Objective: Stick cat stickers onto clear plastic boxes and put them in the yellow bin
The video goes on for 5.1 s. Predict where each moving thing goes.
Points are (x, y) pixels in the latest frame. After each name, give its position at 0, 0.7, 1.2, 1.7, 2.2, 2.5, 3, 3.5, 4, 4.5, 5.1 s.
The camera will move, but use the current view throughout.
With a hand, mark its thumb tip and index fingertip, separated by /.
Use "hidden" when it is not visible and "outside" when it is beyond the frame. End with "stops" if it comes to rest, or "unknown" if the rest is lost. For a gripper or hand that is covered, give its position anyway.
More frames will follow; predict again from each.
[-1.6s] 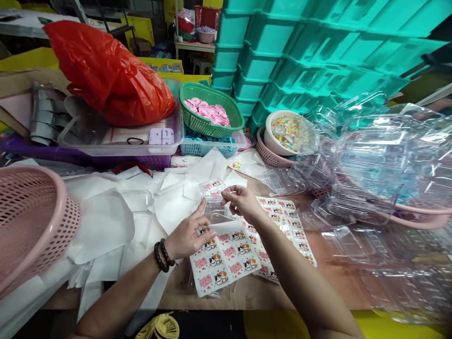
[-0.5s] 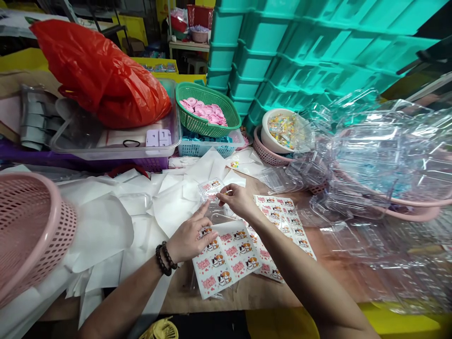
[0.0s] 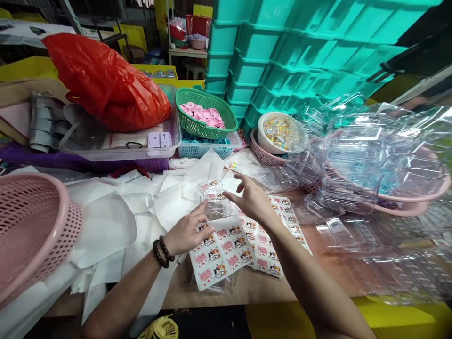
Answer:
cat sticker sheet: (221, 252) (233, 316) outside outside (218, 307) (219, 302) (218, 303) (216, 308) (219, 337) outside outside
clear plastic box: (218, 209) (218, 209) (218, 209) (218, 209) (218, 209) (218, 209) (218, 209) (218, 209) (218, 209) (218, 209) (220, 238)
cat sticker: hidden hidden hidden outside (221, 244) (218, 239) (218, 240) (221, 240) (222, 243) (222, 243) hidden
left hand: (214, 230)/(208, 232) (220, 282)/(219, 266) (223, 334)/(215, 321) (219, 319)/(216, 318) (206, 280)/(207, 282) (207, 277)/(207, 281) (208, 277)/(207, 282) (207, 277)/(206, 281) (194, 317)/(203, 317) (190, 337)/(182, 333) (210, 337)/(201, 324)
right hand: (222, 197)/(229, 179) (227, 276)/(230, 276) (247, 329)/outside (266, 333)/outside (224, 241)/(232, 250) (222, 237)/(228, 246) (221, 235)/(228, 246) (235, 241)/(249, 229) (232, 333)/(235, 295) (242, 330)/(238, 305) (236, 270)/(237, 246)

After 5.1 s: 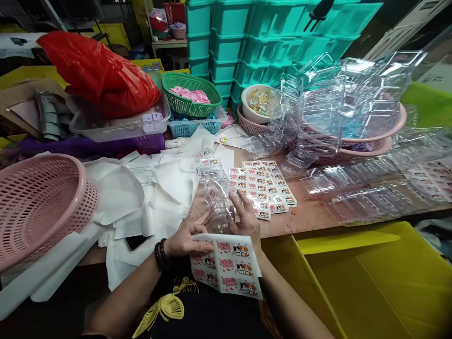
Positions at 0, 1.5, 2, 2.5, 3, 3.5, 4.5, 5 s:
cat sticker sheet: (226, 265) (216, 248) (208, 269) (204, 246) (203, 241) (207, 243) (199, 244) (212, 264)
clear plastic box: (218, 195) (208, 210) stops
left hand: (213, 250)/(206, 248) (208, 246)/(209, 248) (209, 262)/(206, 261) (190, 238)/(192, 241) (187, 234)/(189, 236) (192, 236)/(192, 240) (197, 243)/(200, 240) (208, 242)/(206, 251)
right hand: (231, 212)/(229, 192) (223, 250)/(224, 244) (232, 249)/(218, 247) (212, 200)/(218, 207) (206, 198)/(211, 203) (206, 198)/(211, 204) (213, 245)/(212, 243) (219, 244)/(215, 244)

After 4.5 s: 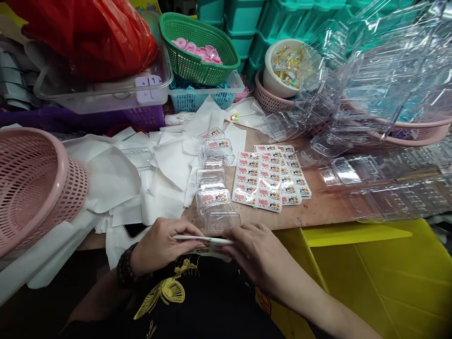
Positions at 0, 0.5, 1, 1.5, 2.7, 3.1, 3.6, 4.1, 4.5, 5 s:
cat sticker sheet: (205, 242) (220, 267) (211, 252) (216, 222) (220, 227) (210, 215) (219, 256) (213, 284) (215, 262) (217, 262)
clear plastic box: hidden hidden hidden hidden hidden hidden hidden hidden (218, 222) (226, 226)
cat sticker: hidden hidden (217, 255) (210, 174) stops
cat sticker: hidden hidden hidden hidden hidden hidden hidden (235, 288) (236, 241) (236, 207)
left hand: (203, 242)/(206, 237) (215, 241)/(212, 247) (210, 231)/(212, 236) (202, 209)/(203, 211) (206, 210)/(208, 208) (195, 202)/(199, 206) (220, 245)/(211, 242) (211, 278)/(198, 269) (207, 252)/(203, 254) (207, 250)/(203, 253)
right hand: (221, 245)/(220, 242) (229, 246)/(224, 246) (236, 247)/(225, 249) (209, 171)/(220, 176) (211, 172)/(220, 174) (218, 218)/(220, 204) (234, 243)/(235, 240) (256, 276)/(253, 292) (232, 225)/(236, 218) (238, 225)/(243, 216)

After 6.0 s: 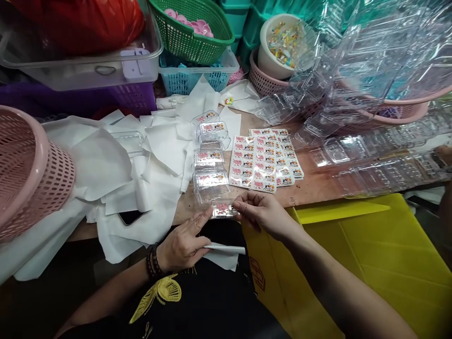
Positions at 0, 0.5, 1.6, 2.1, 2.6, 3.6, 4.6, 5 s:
cat sticker sheet: (223, 254) (224, 250) (231, 238) (253, 239) (256, 241) (238, 234) (229, 228) (228, 229)
cat sticker: hidden hidden hidden hidden hidden (243, 155) (224, 186) (214, 189)
left hand: (206, 244)/(208, 246) (208, 241)/(210, 242) (227, 251)/(225, 238) (242, 235)/(239, 234) (248, 232)/(244, 222) (215, 223)/(218, 223) (212, 218)/(216, 214) (213, 221)/(214, 216)

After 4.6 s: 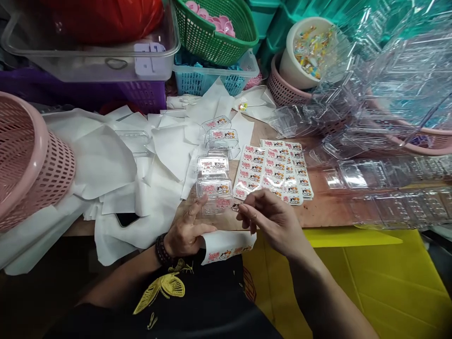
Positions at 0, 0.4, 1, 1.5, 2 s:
cat sticker: (227, 204) (216, 205) (215, 206) stops
right hand: (240, 204)/(245, 208) (220, 202)/(231, 203) stops

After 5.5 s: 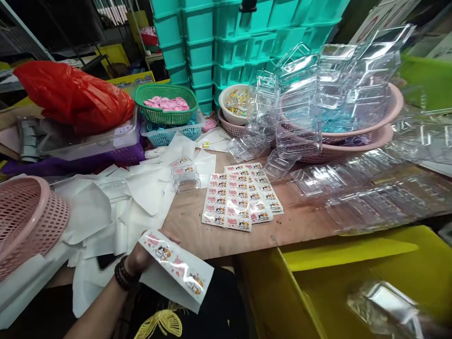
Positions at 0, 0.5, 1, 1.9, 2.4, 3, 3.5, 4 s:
cat sticker sheet: (177, 268) (207, 237) (211, 239) (165, 255) (157, 246) (158, 256) (161, 270) (172, 243)
clear plastic box: (186, 175) (186, 175) (186, 175) (180, 174) (187, 189) (171, 207) stops
left hand: (159, 246)/(174, 243) (197, 230)/(195, 227) (199, 240)/(199, 227) (157, 240)/(166, 243) (149, 237)/(154, 235) (156, 240)/(159, 244) (167, 251)/(166, 255) (170, 232)/(170, 234)

